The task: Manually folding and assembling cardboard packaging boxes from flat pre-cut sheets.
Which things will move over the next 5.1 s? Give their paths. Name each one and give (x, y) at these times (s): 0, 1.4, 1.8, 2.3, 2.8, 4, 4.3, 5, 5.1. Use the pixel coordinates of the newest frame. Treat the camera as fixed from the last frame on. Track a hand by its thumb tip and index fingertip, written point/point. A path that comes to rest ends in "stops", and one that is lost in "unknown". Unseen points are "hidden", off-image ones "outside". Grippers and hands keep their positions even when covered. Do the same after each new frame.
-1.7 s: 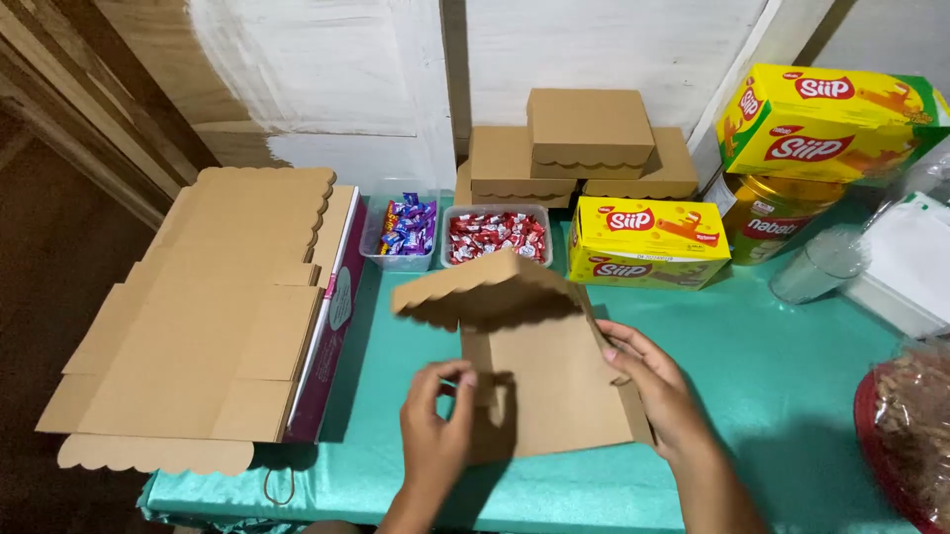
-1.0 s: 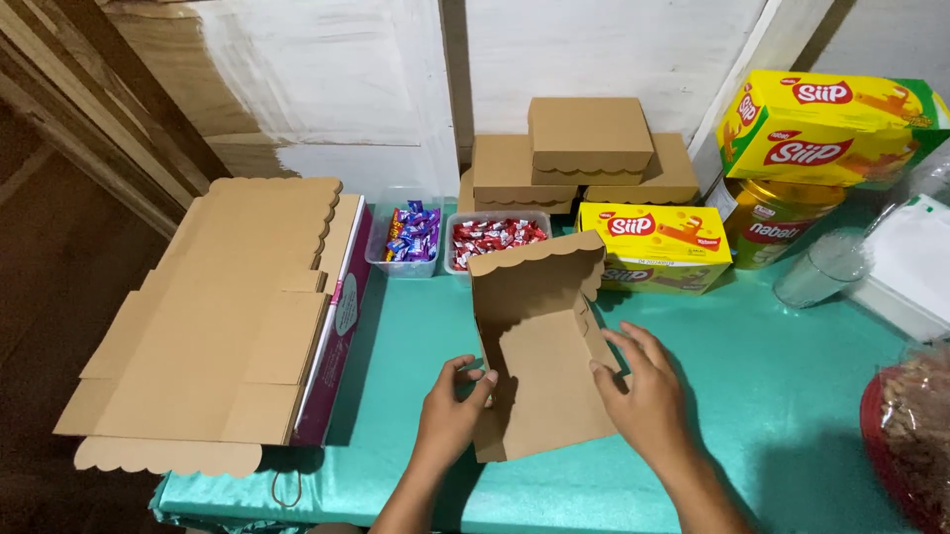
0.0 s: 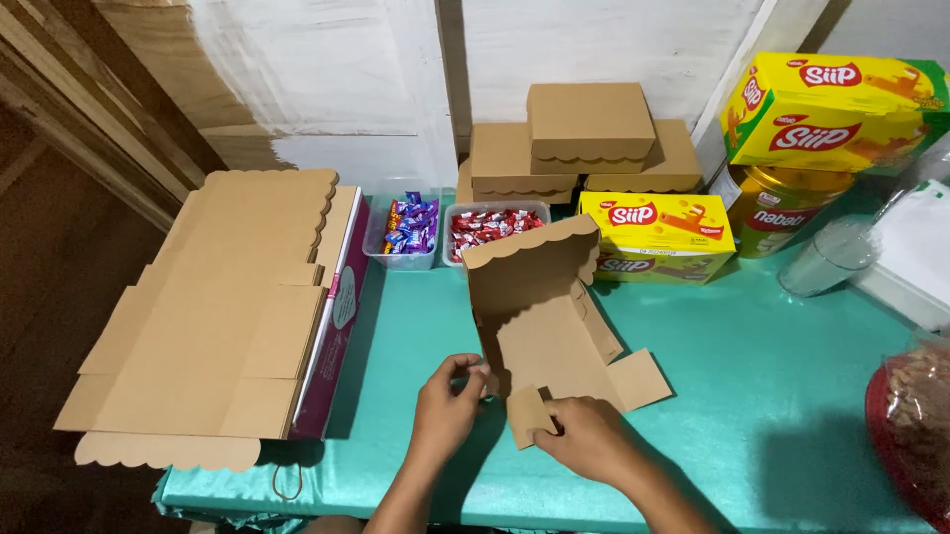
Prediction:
brown cardboard box with scalloped lid: (546, 326) (542, 304) (542, 305) (538, 301) (546, 306) (526, 345) (525, 344) (578, 401) (583, 400)
left hand: (480, 367)/(483, 361) (519, 396)/(508, 425) (528, 408)/(518, 431) (519, 406)/(521, 419) (523, 398)/(522, 405) (491, 396)/(493, 401) (492, 394)/(489, 390) (502, 415)/(499, 413) (516, 422)/(506, 412)
right hand: (531, 434)/(549, 438) (564, 391)/(564, 394) (536, 395)/(542, 398) (529, 408)/(523, 395) (543, 400)/(540, 399) (528, 411)/(526, 408) (530, 407)/(527, 399) (532, 415)/(522, 405) (540, 415)/(531, 395)

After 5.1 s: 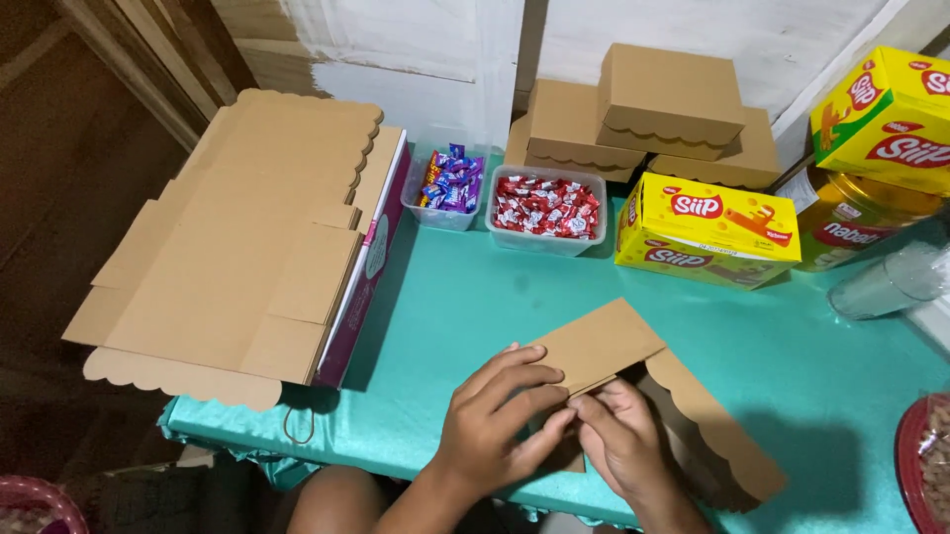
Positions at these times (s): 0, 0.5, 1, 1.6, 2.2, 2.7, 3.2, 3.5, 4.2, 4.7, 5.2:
brown cardboard box with scalloped lid: (634, 393) (641, 394) (634, 397) (627, 408) (536, 282) (549, 290) (553, 289) (555, 294) (554, 291) (569, 285) (567, 285)
left hand: (569, 408)/(560, 396) (565, 397)/(565, 380) (544, 382)/(541, 378) (517, 358)/(522, 351) (455, 339)/(455, 344) (523, 360)/(514, 354) (617, 425)/(621, 415) (610, 423)/(606, 426) (584, 429)/(574, 429) (557, 393)/(539, 408) (565, 388)/(560, 395)
right hand: (574, 400)/(567, 377) (578, 396)/(564, 373) (576, 393)/(569, 379) (570, 397)/(562, 370) (625, 369)/(612, 355) (601, 364)/(602, 367) (605, 365)/(601, 369) (616, 362)/(609, 368) (625, 354)/(618, 367) (636, 351)/(626, 363) (607, 380)/(608, 392)

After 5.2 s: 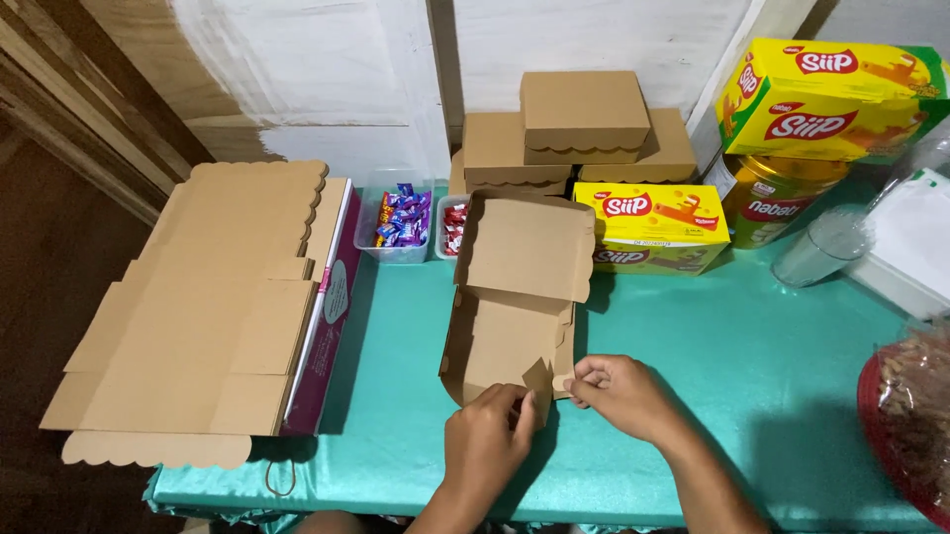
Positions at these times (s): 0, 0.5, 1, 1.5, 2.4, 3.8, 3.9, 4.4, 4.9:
brown cardboard box with scalloped lid: (517, 300) (505, 295) (497, 329) (495, 335) (501, 343) (489, 350) stops
left hand: (528, 399)/(526, 406) (539, 403)/(525, 421) (539, 391)/(553, 401) (539, 396)/(552, 411) (548, 405)/(552, 420) (547, 403)/(553, 417) (547, 404)/(556, 414) (542, 404)/(558, 403) (538, 398)/(533, 421)
right hand: (568, 385)/(572, 396) (563, 376)/(561, 381) (548, 381)/(556, 382) (551, 388)/(559, 396) (565, 400)/(571, 405) (556, 404)/(554, 403) (556, 406)/(552, 405) (548, 420)/(567, 381) (552, 425)/(559, 386)

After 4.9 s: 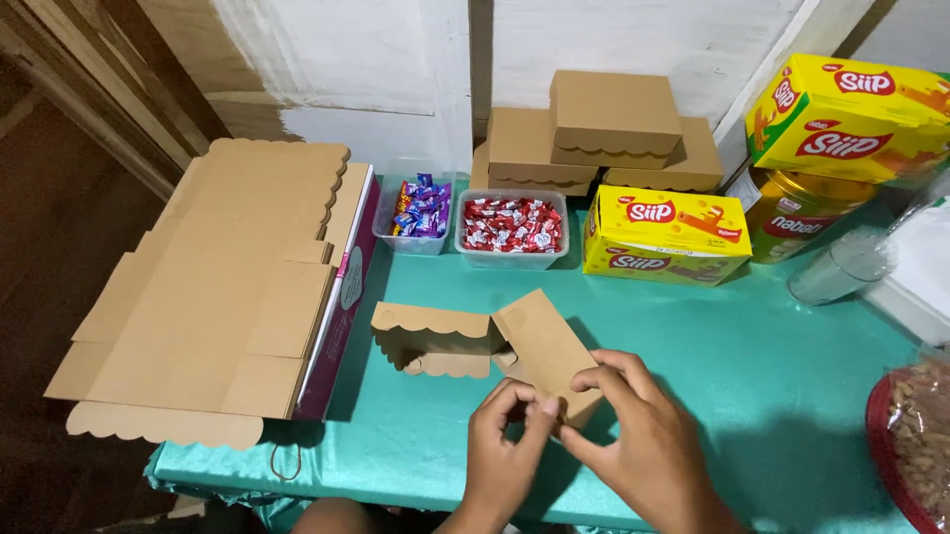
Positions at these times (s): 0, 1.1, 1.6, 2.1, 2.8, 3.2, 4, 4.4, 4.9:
brown cardboard box with scalloped lid: (505, 344) (501, 338) (501, 339) (525, 330) (552, 277) (566, 313) (561, 315) (558, 312) (560, 336)
left hand: (554, 398)/(547, 420) (545, 390)/(549, 417) (544, 390)/(539, 426) (522, 380)/(527, 382) (489, 359)/(485, 321) (499, 372)/(501, 348) (477, 318)/(472, 306) (504, 247)/(491, 234) (486, 288)/(489, 247)
right hand: (565, 425)/(575, 387) (556, 413)/(575, 393) (546, 408)/(566, 393) (578, 379)/(602, 360) (621, 353)/(618, 349) (622, 355)/(622, 327) (653, 297)/(642, 284) (620, 252)/(626, 233) (644, 306)/(645, 259)

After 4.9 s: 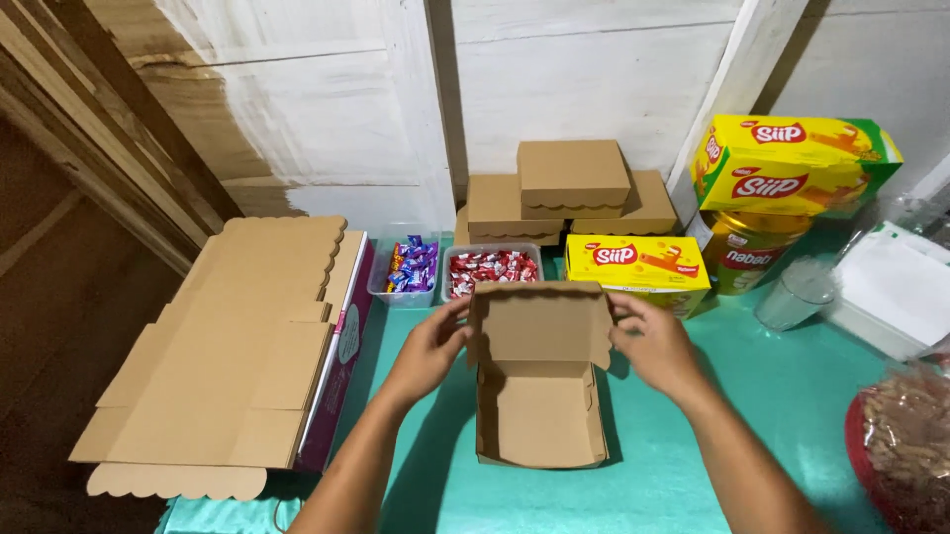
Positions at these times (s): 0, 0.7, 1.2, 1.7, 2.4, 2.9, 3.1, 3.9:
brown cardboard box with scalloped lid: (540, 371) (542, 409) (540, 408) (547, 389) (546, 388) (546, 388) (546, 388) (508, 399)
left hand: (469, 331)/(470, 294) (467, 421)/(478, 391) (492, 466)/(468, 417) (487, 439)/(491, 439) (483, 413)/(490, 425) (487, 415)/(476, 399) (485, 417)/(489, 398) (448, 404)/(440, 380)
right hand: (615, 339)/(612, 295) (608, 418)/(602, 383) (616, 459)/(622, 427) (598, 436)/(603, 428) (609, 410)/(609, 399) (605, 416)/(611, 398) (604, 418)/(604, 403) (577, 429)/(591, 392)

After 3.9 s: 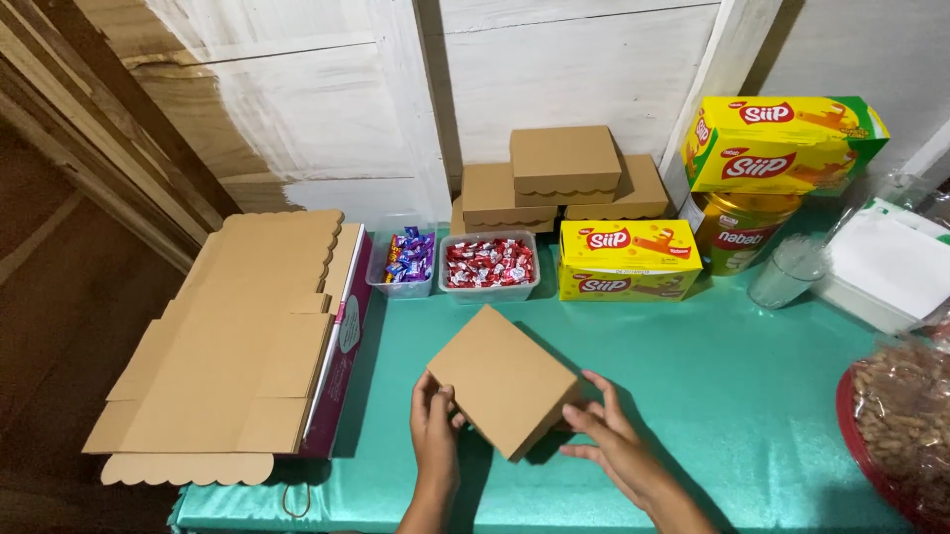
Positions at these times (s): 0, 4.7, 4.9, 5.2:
right hand: (570, 407)/(583, 372) outside (644, 391)/(639, 373) (585, 403)/(586, 388)

